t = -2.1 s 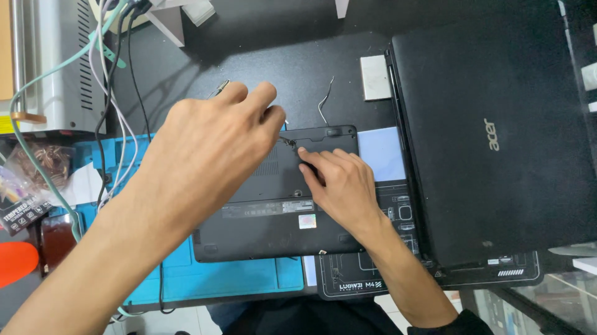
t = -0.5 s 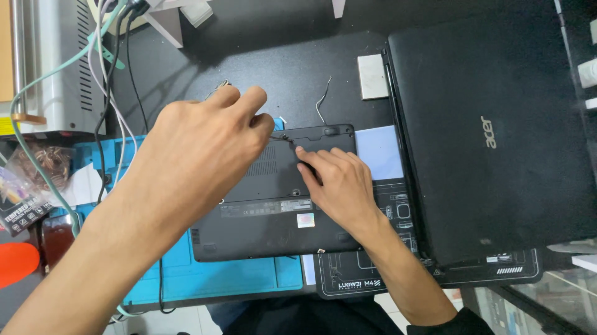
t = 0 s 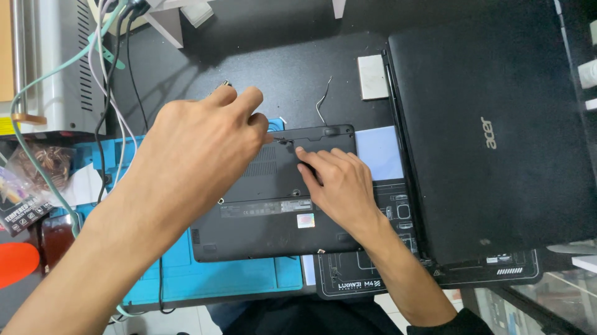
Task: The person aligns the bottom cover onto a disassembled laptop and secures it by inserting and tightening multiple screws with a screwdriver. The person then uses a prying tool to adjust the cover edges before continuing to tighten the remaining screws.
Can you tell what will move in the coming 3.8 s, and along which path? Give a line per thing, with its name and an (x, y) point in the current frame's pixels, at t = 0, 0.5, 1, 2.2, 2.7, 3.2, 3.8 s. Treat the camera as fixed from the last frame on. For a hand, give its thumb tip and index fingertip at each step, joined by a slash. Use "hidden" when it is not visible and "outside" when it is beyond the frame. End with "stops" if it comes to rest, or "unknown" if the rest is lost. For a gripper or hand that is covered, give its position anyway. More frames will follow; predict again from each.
left hand: (252, 147)/(240, 135) (247, 144)/(246, 126) (253, 147)/(243, 133) (253, 146)/(245, 133) (237, 144)/(244, 129) (243, 145)/(244, 130) (249, 143)/(249, 130)

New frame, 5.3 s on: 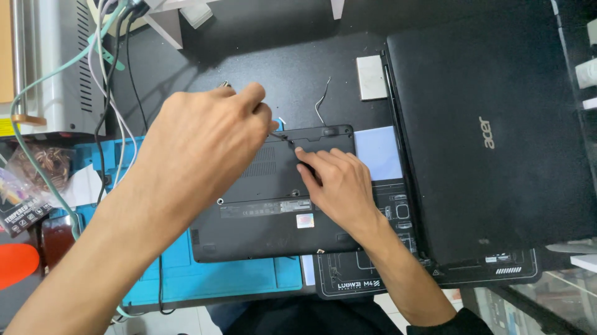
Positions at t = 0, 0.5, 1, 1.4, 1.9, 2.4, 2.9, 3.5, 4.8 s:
black-handled screwdriver: (275, 135) (279, 140) (257, 138) (207, 162) (221, 218) (236, 205) hidden hidden (251, 195)
left hand: (248, 136)/(247, 127) (239, 145)/(248, 128) (249, 136)/(221, 135) (184, 171)/(166, 172) (204, 231)/(194, 224) (222, 234)/(234, 215) (258, 217)/(261, 206) (263, 222)/(263, 212) (216, 217)/(216, 202)
right hand: (301, 167)/(298, 151) (301, 167)/(299, 150) (332, 146)/(324, 124) (345, 141)/(332, 118) (339, 145)/(328, 122) (339, 144)/(329, 122) (346, 146)/(330, 121) (342, 145)/(329, 121) (316, 154)/(308, 140)

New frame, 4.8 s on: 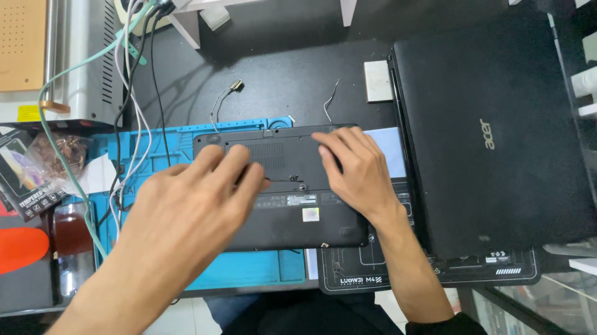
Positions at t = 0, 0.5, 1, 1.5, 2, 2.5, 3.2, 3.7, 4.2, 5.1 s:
black-handled screwdriver: (269, 181) (221, 191) (217, 203) (225, 199) (183, 213) stops
black plastic prying tool: (141, 224) (141, 224) (141, 224) (141, 224) (141, 224) (126, 227) (288, 139) (297, 104) (312, 89) (269, 80)
left hand: (236, 200)/(237, 184) (201, 200)/(184, 198) (190, 209)/(185, 207) (200, 205)/(195, 203) (179, 232)/(174, 235) (153, 235)/(144, 232) (281, 145)/(277, 136) (300, 104)/(301, 107) (318, 86)/(307, 97) (273, 77)/(275, 85)
right hand: (326, 150)/(319, 136) (289, 189)/(288, 180) (284, 189)/(279, 180) (331, 145)/(320, 123) (314, 148)/(313, 126) (320, 144)/(316, 124) (327, 139)/(324, 123) (337, 133)/(330, 123) (366, 124)/(351, 110) (318, 139)/(333, 131)

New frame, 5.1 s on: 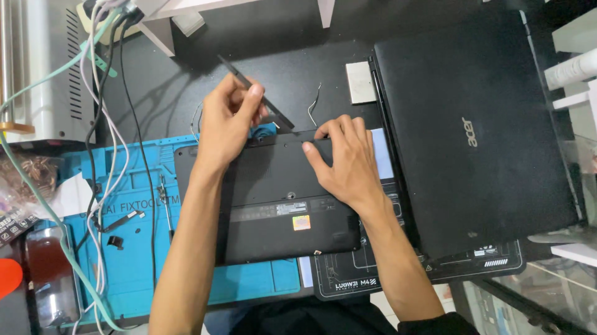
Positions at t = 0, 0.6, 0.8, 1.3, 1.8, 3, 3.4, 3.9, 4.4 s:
black plastic prying tool: (257, 93) (243, 117) (248, 112) (248, 112) (250, 113) (247, 114) (228, 117) (279, 162) (287, 140)
left hand: (259, 88)/(261, 95) (251, 104)/(252, 120) (260, 107)/(259, 123) (261, 107)/(264, 127) (261, 107)/(262, 125) (256, 102)/(256, 118) (248, 111)/(249, 123) (280, 158)/(279, 152) (276, 154)/(276, 145)
right hand: (308, 148)/(321, 139) (303, 135)/(311, 142) (296, 133)/(309, 152) (291, 130)/(299, 148) (297, 146)/(297, 142) stops

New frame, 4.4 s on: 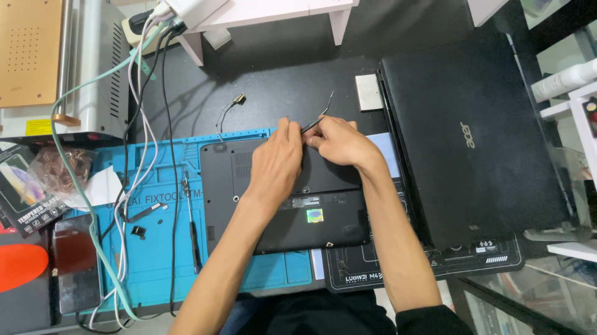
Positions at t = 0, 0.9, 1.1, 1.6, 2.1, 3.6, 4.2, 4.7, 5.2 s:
black plastic prying tool: (309, 128) (166, 184) (159, 194) (152, 215) (146, 235) stops
left hand: (293, 147)/(293, 139) (173, 192)/(167, 192) (168, 199)/(166, 195) (162, 218)/(141, 203) (272, 189)/(256, 147) (280, 202)/(260, 146) stops
right hand: (310, 141)/(307, 139) (302, 153)/(305, 142) (303, 165)/(304, 148) (302, 190)/(305, 147) (313, 190)/(323, 136) (345, 180)/(357, 150) (346, 170)/(353, 149) (338, 169)/(353, 147) (336, 170)/(357, 146)

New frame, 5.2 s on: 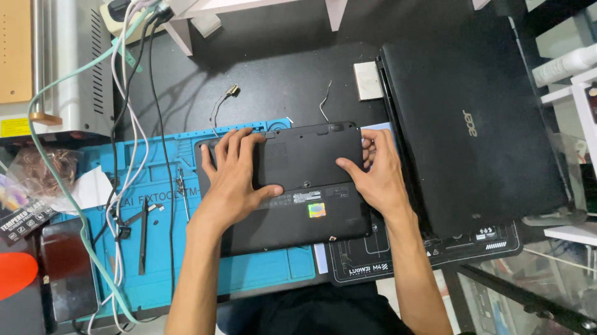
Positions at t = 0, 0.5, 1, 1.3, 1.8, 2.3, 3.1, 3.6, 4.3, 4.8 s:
black-handled screwdriver: (186, 208) (186, 208) (186, 208) (186, 208) (186, 208) (186, 208) (186, 208) (186, 208) (179, 226) (201, 230)
left hand: (283, 196)/(260, 139) (281, 198)/(261, 142) (285, 185)/(268, 143) (316, 179)/(312, 139) (326, 172)/(324, 134) (333, 166)/(334, 129) (333, 167)/(326, 127) (278, 191)/(263, 155) (187, 236)/(180, 240) (204, 245)/(196, 238)
right hand: (338, 163)/(360, 138) (337, 167)/(369, 128) (328, 174)/(344, 133) (331, 171)/(347, 134) (339, 161)/(358, 128) (360, 132)/(359, 122) (350, 135)/(356, 120) (292, 191)/(297, 147) (324, 203)/(315, 176) (322, 239)/(304, 221)

